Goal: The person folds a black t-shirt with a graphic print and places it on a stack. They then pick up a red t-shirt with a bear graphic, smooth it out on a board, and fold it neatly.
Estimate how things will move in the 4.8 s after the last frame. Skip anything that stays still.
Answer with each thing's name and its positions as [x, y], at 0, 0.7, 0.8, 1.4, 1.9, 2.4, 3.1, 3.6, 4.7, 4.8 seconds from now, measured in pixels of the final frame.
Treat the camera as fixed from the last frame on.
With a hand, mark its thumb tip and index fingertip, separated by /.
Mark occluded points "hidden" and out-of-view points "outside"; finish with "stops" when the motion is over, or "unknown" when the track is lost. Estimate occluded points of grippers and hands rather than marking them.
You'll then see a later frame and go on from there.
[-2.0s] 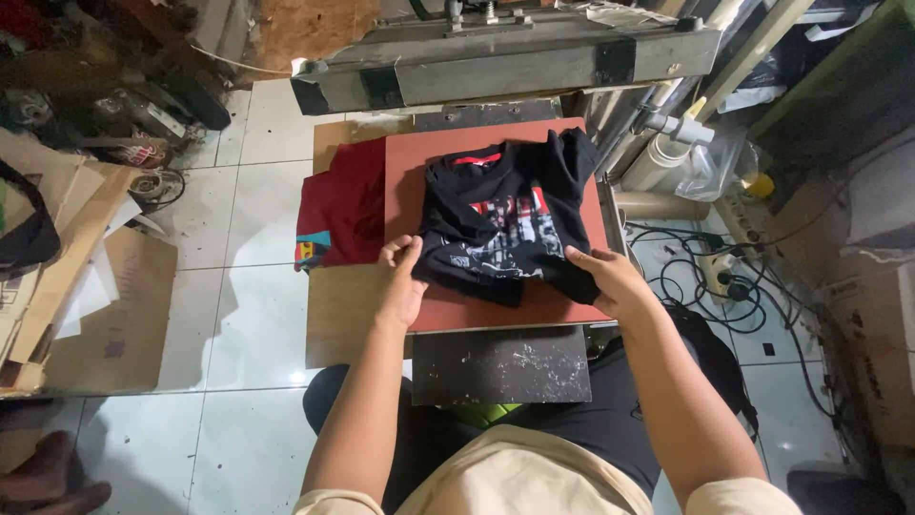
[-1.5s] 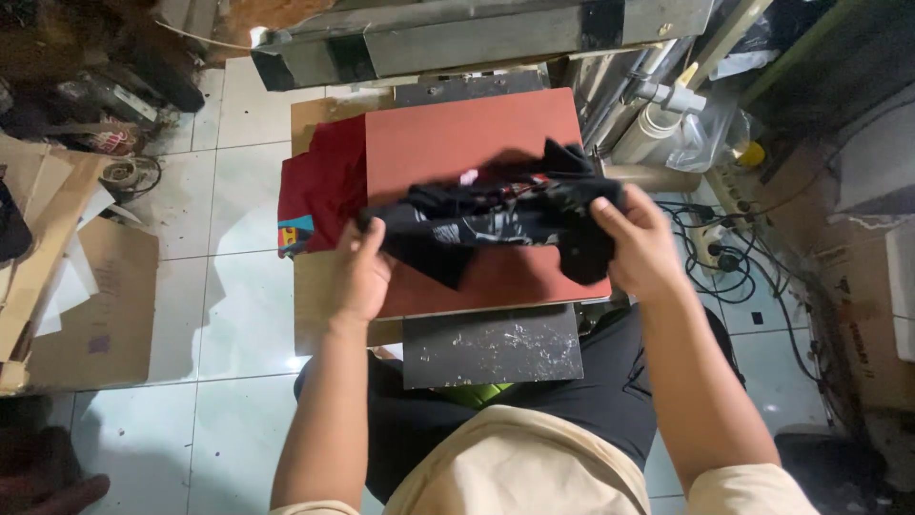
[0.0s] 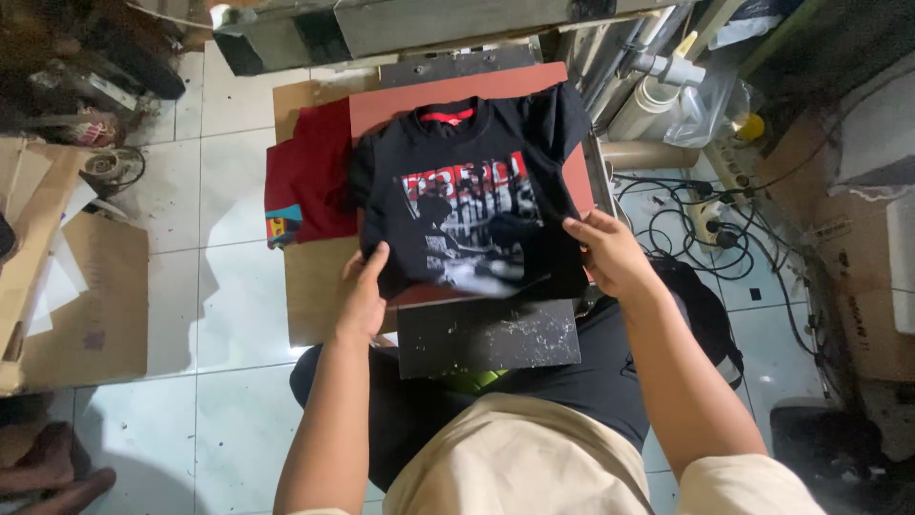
black t-shirt with graphic print: [469, 200] [475, 210] [478, 184] [470, 174] [470, 178] [469, 181] [477, 150] [471, 173] stops
left hand: [384, 244]/[384, 241] [363, 190]/[349, 156] [364, 161]/[346, 136] [389, 238]/[385, 238] [402, 271]/[394, 272] [375, 220]/[379, 227] [351, 137]/[309, 137] [394, 237]/[383, 237] [399, 273]/[391, 289] [400, 274]/[390, 291]
right hand: [559, 222]/[570, 232] [617, 142]/[624, 113] [605, 132]/[616, 98] [567, 216]/[575, 206] [581, 231]/[580, 233] [579, 194]/[577, 192] [628, 110]/[644, 78] [570, 216]/[574, 209] [584, 232]/[596, 227] [583, 231]/[596, 227]

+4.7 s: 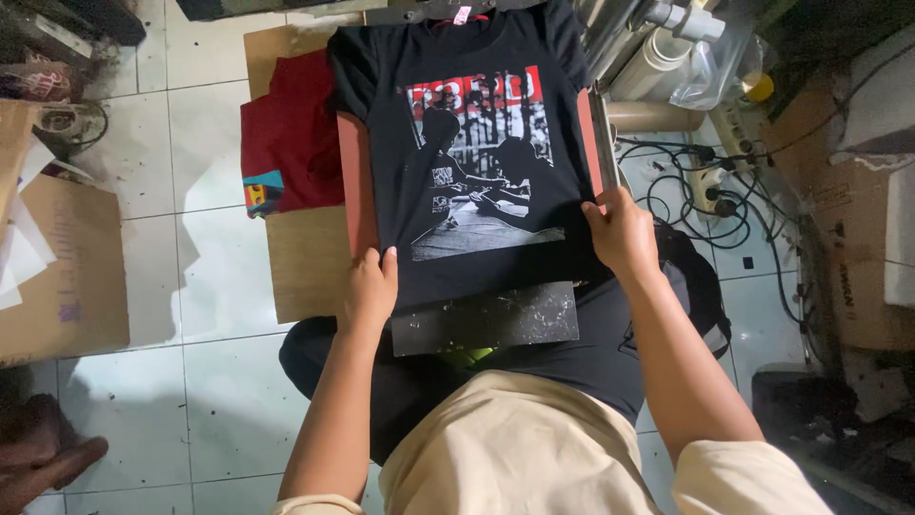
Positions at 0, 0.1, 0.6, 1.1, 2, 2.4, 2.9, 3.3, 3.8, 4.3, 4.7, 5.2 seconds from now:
black t-shirt with graphic print: [479, 157] [478, 156] [480, 150] [479, 156] [470, 94] stops
salmon-red heat press board: [469, 150] [469, 150] [469, 150] [469, 150] [470, 152] [468, 141] [465, 105] [465, 94] stops
left hand: [391, 251]/[382, 266] [392, 252]/[381, 269] [470, 222]/[463, 180] [419, 281]/[395, 240] [406, 290]/[373, 248] [403, 273]/[371, 232] [399, 234]/[369, 194] [399, 222]/[367, 176] [405, 217]/[389, 192] [466, 219]/[456, 176] [455, 5]/outside unknown
right hand: [588, 208]/[601, 203] [587, 208]/[601, 204] [491, 221]/[494, 181] [565, 260]/[585, 212] [569, 273]/[591, 218] [568, 257]/[589, 202] [560, 215]/[581, 158] [558, 209]/[578, 145] [541, 197]/[559, 168] [494, 213]/[500, 174] [478, 8]/outside unknown

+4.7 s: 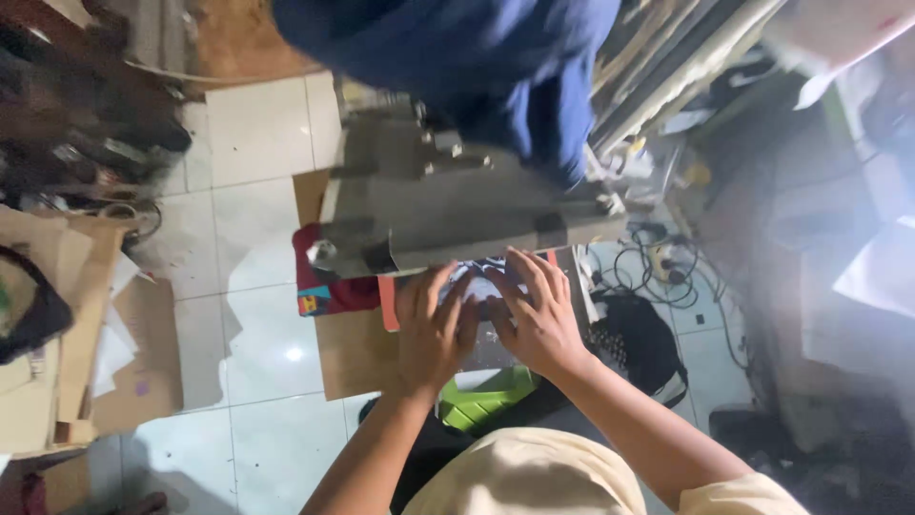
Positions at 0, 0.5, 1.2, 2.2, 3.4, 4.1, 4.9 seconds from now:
gray heat press upper plate: [465, 200] [465, 200] [465, 200] [475, 233] [472, 232] [469, 228] [479, 221]
press handle wrapped in blue cloth: [457, 50] [457, 50] [474, 6] [489, 310] [491, 306] [489, 304] [500, 274]
left hand: [476, 299]/[473, 271] [462, 123]/outside unknown
right hand: [490, 299]/[488, 270] [517, 141]/outside unknown

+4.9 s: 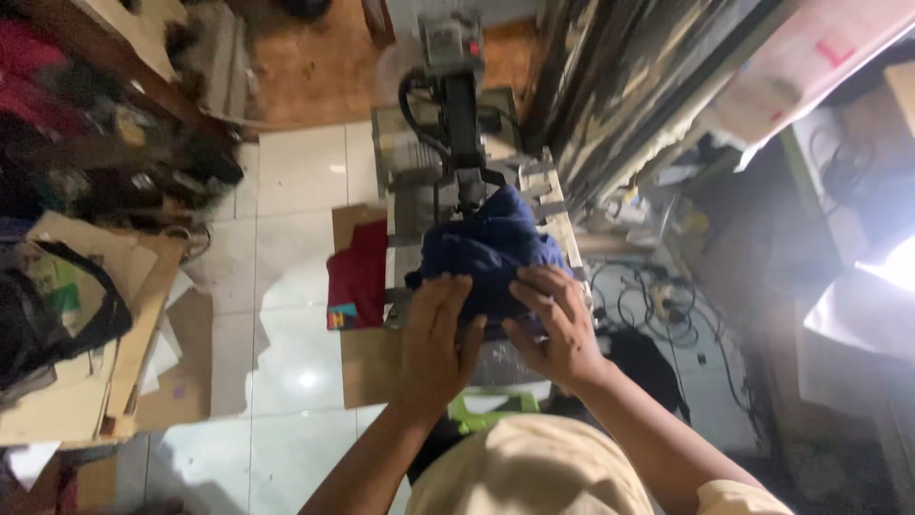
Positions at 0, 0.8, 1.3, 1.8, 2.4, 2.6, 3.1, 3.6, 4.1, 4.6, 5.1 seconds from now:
black t-shirt with graphic print: [482, 310] [482, 310] [482, 310] [482, 310] [482, 310] [482, 310] [482, 310] [482, 310] [486, 331] stops
salmon-red heat press board: [483, 311] [483, 311] [483, 311] [483, 311] [476, 278] [477, 269] [479, 295] [479, 309] [480, 317] stops
press handle wrapped in blue cloth: [486, 265] [482, 112] [472, 90] hidden hidden hidden hidden hidden hidden hidden hidden
left hand: [482, 316]/[471, 276] [452, 80]/[438, 15] [454, 216]/[440, 184] [465, 311]/[467, 304] [420, 323]/[394, 306] [422, 320]/[399, 312] [429, 356]/[404, 350] [435, 374]/[408, 370] [425, 353]/[419, 352] [423, 355]/[422, 358] [429, 367]/[425, 367]
right hand: [505, 322]/[512, 286] [488, 105]/[511, 30] [522, 203]/[525, 171] [516, 302]/[511, 301] [533, 303]/[541, 289] [534, 301]/[551, 297] [541, 335]/[559, 327] [539, 356]/[559, 350] [548, 342]/[557, 342] [557, 344]/[564, 344] [555, 353]/[562, 348]

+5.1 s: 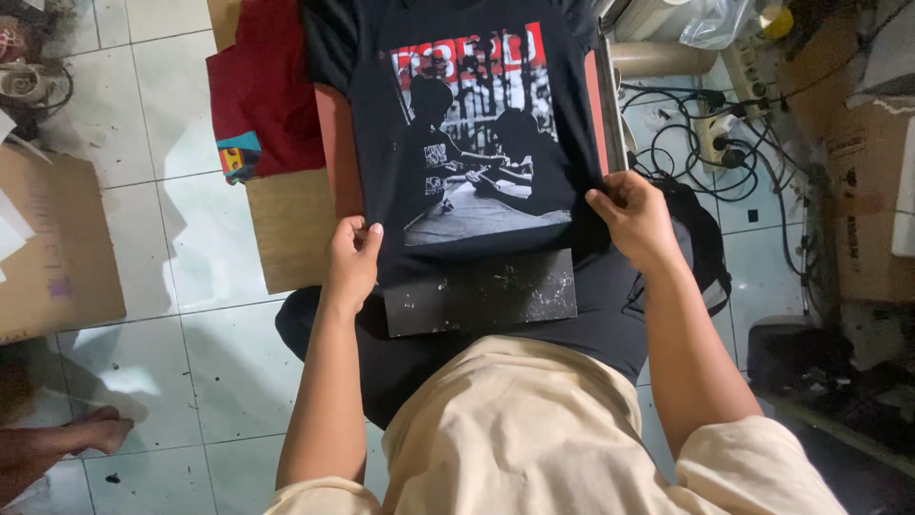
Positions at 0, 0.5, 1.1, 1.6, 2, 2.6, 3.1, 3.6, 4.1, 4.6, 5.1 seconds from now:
black t-shirt with graphic print: [472, 129] [478, 135] [480, 143] [474, 161] [470, 171] [474, 183] [440, 226] [214, 254] [104, 66] [211, 85] [206, 101]
red t-shirt with bear graphic: [265, 96] [265, 96] [265, 96] [265, 96] [265, 96] [265, 96] [265, 96] [265, 96] [265, 96] [281, 148] [277, 164]
left hand: [379, 226]/[376, 229] [375, 218]/[365, 208] [375, 215]/[365, 196] [375, 200]/[343, 184] [384, 201]/[363, 188] [377, 214]/[361, 183] [308, 230]/[302, 225] [67, 210]/[65, 207] [79, 156]/[49, 128] [244, 129]/[272, 172] [230, 126]/[236, 159]
right hand: [591, 194]/[601, 187] [599, 193]/[607, 182] [592, 182]/[597, 167] [578, 181]/[596, 161] [576, 179]/[594, 156] [589, 183]/[597, 152] [609, 185]/[613, 178] [409, 160]/[412, 152] [306, 97]/[295, 95] [396, 166]/[391, 164] [393, 203]/[389, 198]

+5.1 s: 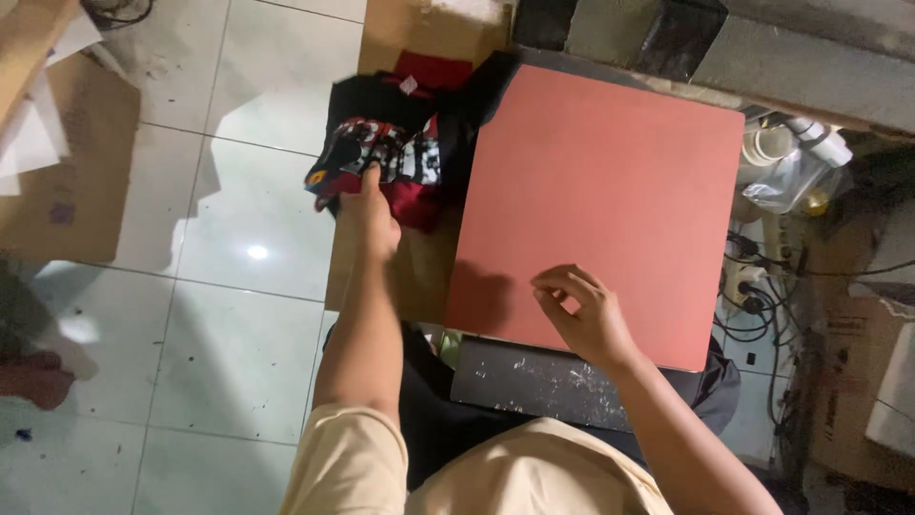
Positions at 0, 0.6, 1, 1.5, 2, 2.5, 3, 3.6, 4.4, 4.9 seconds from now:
black t-shirt with graphic print: [393, 132] [325, 211] [449, 170] [461, 191] [325, 208] [363, 171] [348, 317] [307, 278] [400, 147] [400, 147]
red t-shirt with bear graphic: [406, 197] [332, 278] [430, 265] [411, 296] [403, 299] [397, 277] [393, 241] [343, 175] [381, 206] [443, 326]
left hand: [379, 148]/[355, 172] [343, 259]/[294, 223] [474, 335]/[471, 289] [393, 292]/[375, 281] [382, 244]/[355, 210] [362, 247]/[343, 226] [336, 262]/[346, 248] [307, 215]/[257, 181] [399, 249]/[398, 251] [485, 266]/[482, 262]
right hand: [537, 291]/[534, 284] [405, 305]/[410, 252] [433, 262]/[424, 246] [395, 305]/[401, 281] [391, 277]/[395, 256] [407, 255]/[393, 246] [438, 219]/[440, 212] [406, 219]/[421, 192] [464, 281]/[462, 264] [480, 296]/[481, 275]

